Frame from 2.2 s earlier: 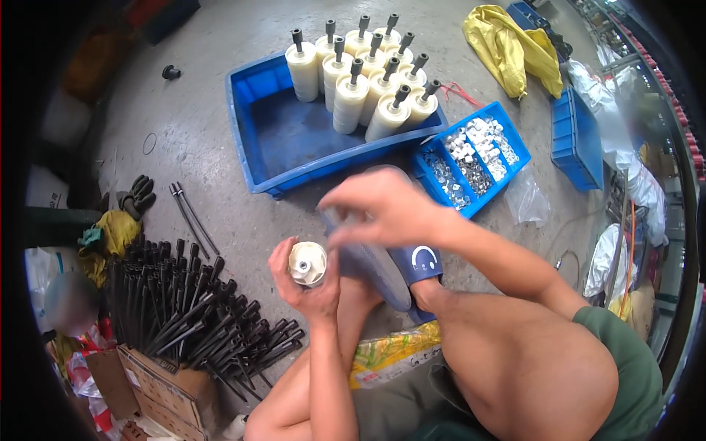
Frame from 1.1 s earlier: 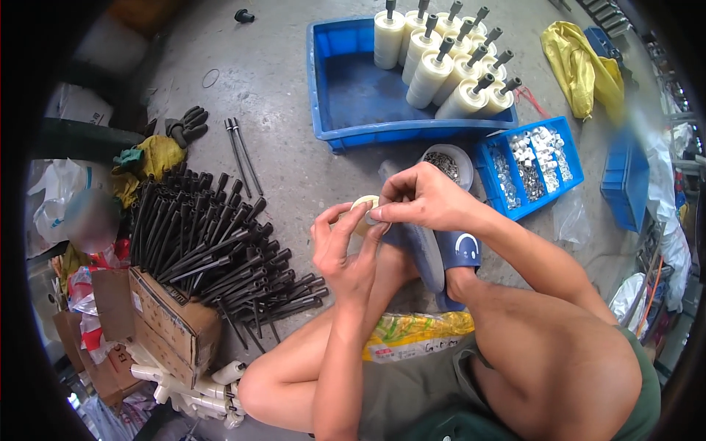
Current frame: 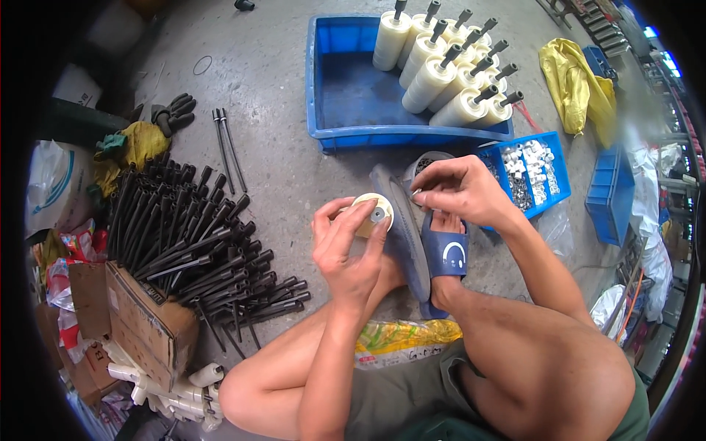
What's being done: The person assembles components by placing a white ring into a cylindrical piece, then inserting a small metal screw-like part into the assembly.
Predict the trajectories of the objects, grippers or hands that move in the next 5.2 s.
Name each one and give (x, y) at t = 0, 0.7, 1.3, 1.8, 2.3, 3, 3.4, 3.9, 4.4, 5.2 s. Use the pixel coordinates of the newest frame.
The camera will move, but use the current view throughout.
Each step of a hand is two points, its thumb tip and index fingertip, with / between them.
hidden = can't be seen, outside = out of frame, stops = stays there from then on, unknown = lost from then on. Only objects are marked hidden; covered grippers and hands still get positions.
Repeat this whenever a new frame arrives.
cream roller with black shaft: (372, 215) (370, 210) (362, 217) (357, 219) (347, 220) (360, 234) (351, 237) (346, 223) stops
flat metal washer: (377, 215) (381, 211) (371, 213) (362, 215) (344, 219) hidden hidden hidden hidden hidden
small metal pin: (417, 193) (387, 207) hidden hidden (320, 169) (320, 169) (306, 178) (353, 220) (342, 232) (338, 240)
left hand: (384, 222)/(375, 202) (387, 220)/(377, 198) (374, 220)/(359, 199) (374, 213)/(363, 195) (355, 220)/(339, 204) (314, 174)/(308, 164) (304, 177)/(298, 179) (339, 220)/(337, 217) (338, 225)/(337, 220) (356, 238)/(346, 214)
right hand: (420, 200)/(414, 189) (393, 215)/(392, 202) (382, 219)/(391, 209) (380, 213)/(378, 203) (399, 170)/(400, 165) (357, 223)/(360, 210) (347, 225)/(351, 212) (357, 209)/(359, 205) (358, 227)/(354, 220) (364, 235)/(359, 222)

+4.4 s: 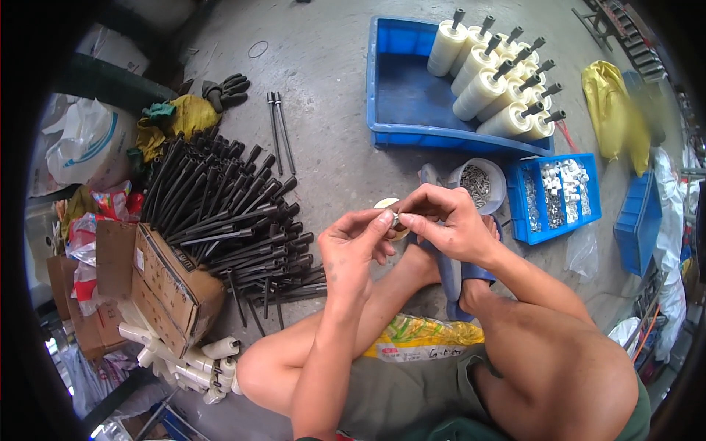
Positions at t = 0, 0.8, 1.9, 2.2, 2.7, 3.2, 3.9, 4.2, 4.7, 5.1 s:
cream roller with black shaft: (389, 218) (391, 218) (400, 226) (399, 226) (395, 222) (395, 223) (408, 211) (401, 211) (326, 254) hidden
left hand: (385, 215)/(383, 211) (401, 229)/(394, 206) (414, 235)/(405, 220) (413, 237)/(404, 223) (409, 226)/(399, 212) (406, 226)/(398, 206) (417, 212)/(409, 196) (410, 209)/(400, 199) (295, 258)/(280, 248) (118, 427)/(74, 368)
right hand: (405, 219)/(401, 212) (409, 227)/(406, 214) (421, 228)/(424, 217) (418, 230)/(424, 217) (414, 222)/(417, 214) (408, 218)/(417, 213) (414, 197)/(430, 201) (406, 200)/(424, 202) (400, 200)/(427, 208) (465, 178)/(475, 194)

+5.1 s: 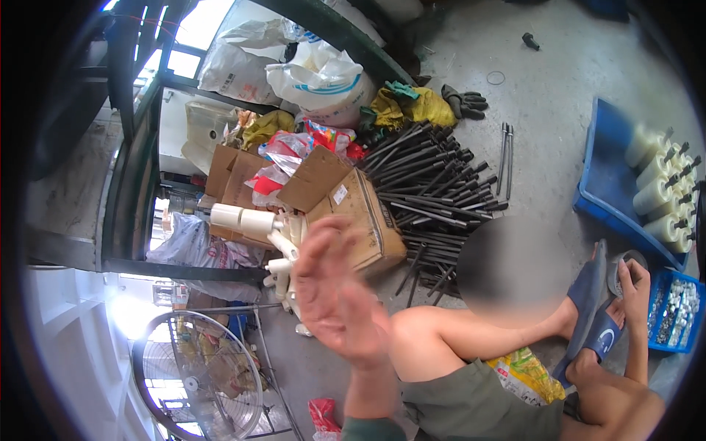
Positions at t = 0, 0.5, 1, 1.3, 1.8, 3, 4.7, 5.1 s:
cream roller with black shaft: (652, 197) (652, 197) (652, 197) (652, 197) (652, 184) (573, 232) (555, 252) (567, 257)
left hand: (347, 290)/(319, 228) outside/(602, 401) (583, 436)/(650, 386) unknown
right hand: (620, 262)/(622, 278) (607, 275)/(608, 291) (626, 262)/(625, 278) (638, 256)/(635, 272) (641, 200)/(636, 195) (605, 214)/(610, 205) (668, 341)/(673, 339) (684, 316)/(686, 316)

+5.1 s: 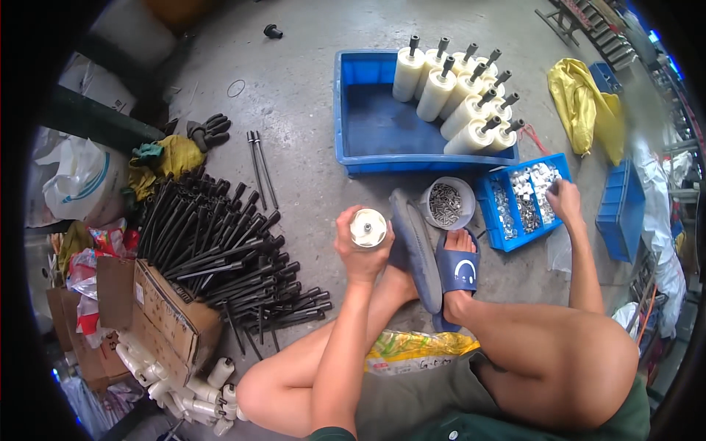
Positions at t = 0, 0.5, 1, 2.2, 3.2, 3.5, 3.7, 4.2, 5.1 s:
cream roller with black shaft: (367, 228) (371, 231) (358, 230) (354, 232) (367, 232) (366, 229) (367, 227) (356, 234) (361, 227)
small white ring: hidden hidden hidden (528, 202) (369, 221) (368, 220) (368, 220) (355, 225) (345, 225)
left hand: (388, 222)/(360, 207) (399, 229)/(369, 208) (387, 226)/(355, 206) (382, 226)/(350, 211) (385, 227)/(368, 206) (386, 227)/(369, 205) (383, 227)/(363, 203) (366, 224)/(357, 213) (358, 224)/(346, 209)
right hand: (549, 192)/(552, 190) (386, 238)/(381, 230) (373, 235)/(373, 223) (523, 203)/(528, 192) (380, 228)/(374, 208) (378, 226)/(369, 210) (377, 228)/(370, 212) (361, 231)/(360, 213) (488, 174)/(491, 175)

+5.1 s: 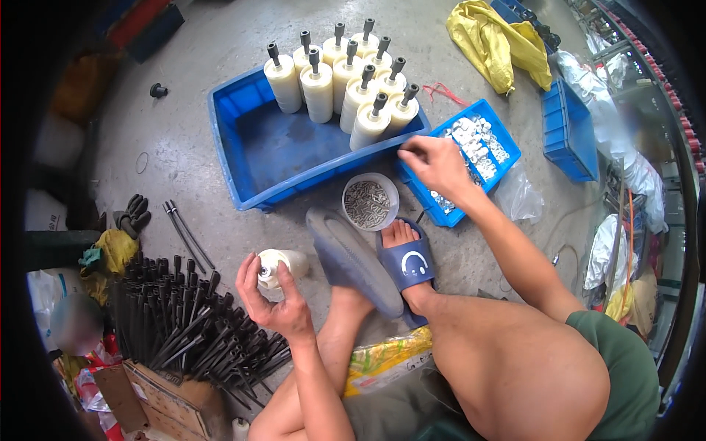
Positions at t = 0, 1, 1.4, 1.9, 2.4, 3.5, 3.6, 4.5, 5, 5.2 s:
cream roller with black shaft: (281, 267) (287, 280) (287, 275) (280, 273) (291, 273) (297, 272) (302, 272) (309, 278) (232, 359) outside
flat metal washer: hidden (297, 275) (289, 274) (280, 273) (295, 271) (307, 265) (309, 268) (317, 273) hidden hidden
left hand: (278, 265)/(259, 256) (302, 285)/(278, 274) (301, 279)/(281, 268) (289, 275)/(275, 266) (303, 275)/(288, 265) (318, 272)/(296, 256) (315, 270)/(290, 257) (324, 270)/(300, 261) (232, 367)/(218, 367) outside
right hand: (401, 155)/(406, 153) (302, 276)/(302, 270) (290, 262)/(293, 257) (377, 203)/(367, 196) (362, 208)/(364, 201) (306, 271)/(315, 260) (309, 273)/(319, 261) (318, 274)/(324, 262) (330, 87)/(331, 90) (305, 99)/(318, 101)

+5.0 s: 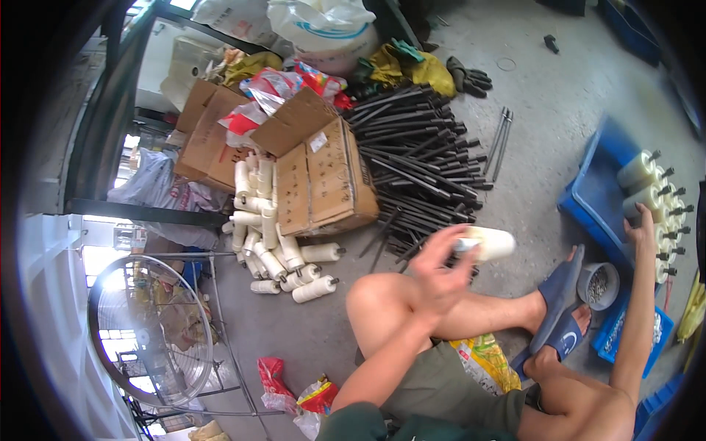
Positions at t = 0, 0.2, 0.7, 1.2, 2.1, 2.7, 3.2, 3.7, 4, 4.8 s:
cream roller with black shaft: (483, 244) (327, 217) hidden hidden hidden hidden hidden hidden hidden hidden
cream roller with black shaft: (643, 203) (643, 203) (649, 192) (667, 193) (544, 243) (583, 264) (593, 266) (584, 263) (586, 264) (587, 271)
small metal ring: hidden hidden hidden hidden hidden hidden (631, 355) (636, 328) (570, 267) hidden
left hand: (473, 245)/(466, 233) (285, 201)/(276, 204) (504, 277)/(499, 264) (583, 235)/(582, 232) (486, 206)/(492, 200) (554, 253)/(549, 238) (565, 266)/(565, 248) (569, 277)/(566, 253) (566, 278)/(565, 246) (565, 275)/(567, 245)
right hand: (637, 197)/(633, 198) (619, 182)/(621, 192) (616, 182)/(630, 202) (617, 181)/(629, 187) (589, 293)/(593, 283) (631, 361)/(634, 359) (624, 359)/(627, 359) (635, 327)/(634, 329) (574, 276)/(579, 271) (565, 267)/(573, 257)

